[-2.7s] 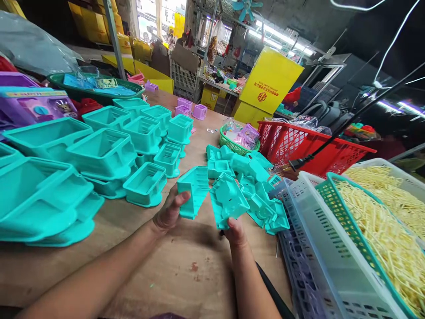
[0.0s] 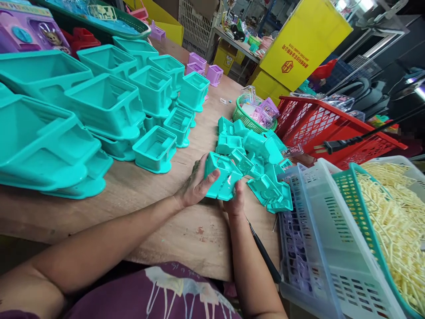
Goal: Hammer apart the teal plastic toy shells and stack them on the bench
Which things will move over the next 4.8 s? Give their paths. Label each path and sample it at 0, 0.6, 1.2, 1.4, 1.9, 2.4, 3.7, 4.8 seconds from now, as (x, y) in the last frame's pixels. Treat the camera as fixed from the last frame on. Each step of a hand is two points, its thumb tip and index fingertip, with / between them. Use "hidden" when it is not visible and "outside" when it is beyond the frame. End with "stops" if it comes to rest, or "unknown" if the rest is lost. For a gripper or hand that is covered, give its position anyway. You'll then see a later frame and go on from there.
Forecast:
teal box-shaped toy shell: (218, 175) (217, 175) (218, 176) (219, 176) (218, 175) (217, 176) (221, 177) (213, 184)
left hand: (219, 170)/(211, 154) (218, 169)/(212, 153) (219, 172)/(211, 154) (219, 172)/(211, 154) (218, 171)/(211, 155) (217, 171)/(212, 155) (214, 170)/(212, 153) (213, 196)/(219, 178)
right hand: (240, 180)/(230, 163) (238, 183)/(231, 163) (238, 183)/(231, 163) (237, 183)/(231, 163) (236, 184)/(232, 164) (235, 183)/(229, 166) (239, 183)/(230, 165) (201, 196)/(205, 169)

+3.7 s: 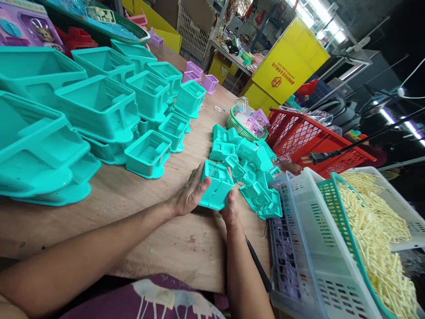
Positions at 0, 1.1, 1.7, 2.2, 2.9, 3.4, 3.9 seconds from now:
teal box-shaped toy shell: (215, 183) (208, 190) (208, 187) (201, 190) (200, 201) hidden hidden
teal toy base panel: (222, 193) hidden (207, 205) (210, 219) (215, 244) hidden hidden
left hand: (209, 177)/(207, 160) (206, 203)/(213, 184) (212, 213)/(210, 161) (204, 211)/(212, 176) (186, 221)/(198, 228) (188, 229)/(198, 210) unknown
right hand: (233, 191)/(224, 172) (195, 204)/(199, 175) (231, 181)/(220, 170) (199, 184)/(200, 179) (233, 191)/(213, 192) unknown

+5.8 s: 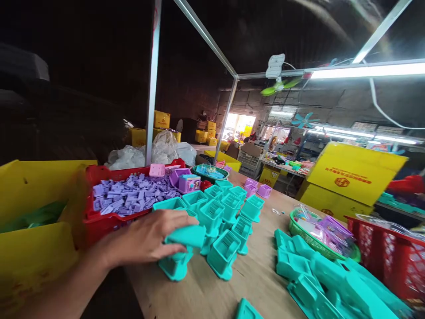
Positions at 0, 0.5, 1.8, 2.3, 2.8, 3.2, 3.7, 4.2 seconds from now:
teal box-shaped toy shell: (186, 236) (177, 273) (206, 242) (202, 227) (200, 224) (201, 225) (204, 224) (202, 230)
teal ribbed toy panel: hidden (175, 185) (124, 194) stops
left hand: (185, 246)/(200, 223) (170, 194)/(161, 186) (202, 266)/(210, 230) (197, 251)/(208, 234) (199, 247)/(207, 245) (217, 272)/(227, 275) (210, 235)/(211, 217) (196, 237)/(194, 211)

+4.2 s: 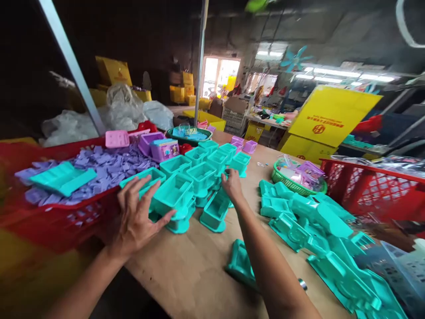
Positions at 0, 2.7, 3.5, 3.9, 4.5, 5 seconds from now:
left hand: (173, 210)/(162, 184) (205, 181)/(199, 184) (206, 182)/(197, 183) (205, 181)/(196, 183) (225, 165)/(217, 162) (225, 165)/(216, 165)
right hand: (222, 175)/(224, 171) (212, 183)/(210, 183) (214, 184)/(210, 180) (217, 182)/(215, 177) (226, 179)/(224, 178) (239, 164)/(238, 163)

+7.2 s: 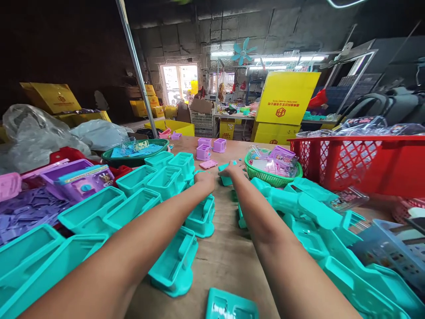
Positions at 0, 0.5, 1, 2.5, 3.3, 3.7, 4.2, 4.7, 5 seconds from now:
teal box-shaped toy shell: (227, 171) (230, 167) (221, 147) (214, 156) (211, 162) (216, 161) (207, 165) stops
right hand: (217, 171)/(231, 163) (224, 175)/(237, 161) (227, 148)/(230, 141) (222, 159)/(223, 149) (215, 162)/(216, 152) (232, 150)/(217, 154) (213, 158)/(210, 162) (213, 163)/(212, 162) (211, 162)/(208, 167)

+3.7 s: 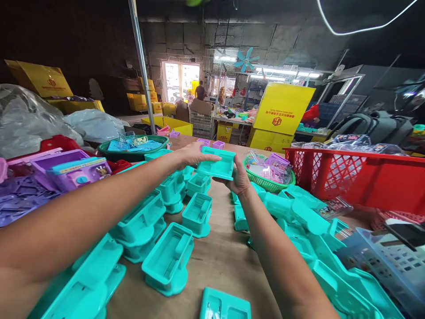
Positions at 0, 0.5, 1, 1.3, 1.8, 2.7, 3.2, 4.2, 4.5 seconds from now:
teal toy base panel: (226, 306) (226, 306) (226, 306) (226, 306) (226, 306) outside outside outside outside
teal box-shaped toy shell: (216, 163) (206, 166) (206, 168) (205, 167) (206, 172) stops
teal molded toy piece: hidden hidden hidden hidden hidden (264, 222) (264, 222) (323, 264) (336, 315)
left hand: (219, 159)/(207, 147) (211, 167)/(197, 159) (211, 176)/(197, 160) (210, 176)/(197, 162) (215, 207)/(203, 187) (257, 231)/(251, 220) (240, 225)/(245, 215) (299, 238)/(288, 245) (301, 265)/(284, 270)
right hand: (234, 153)/(218, 156) (213, 160)/(210, 163) (213, 164)/(210, 163) (211, 163)/(207, 168) (213, 201)/(211, 199) outside outside outside/(324, 296) (354, 295)/(346, 272)

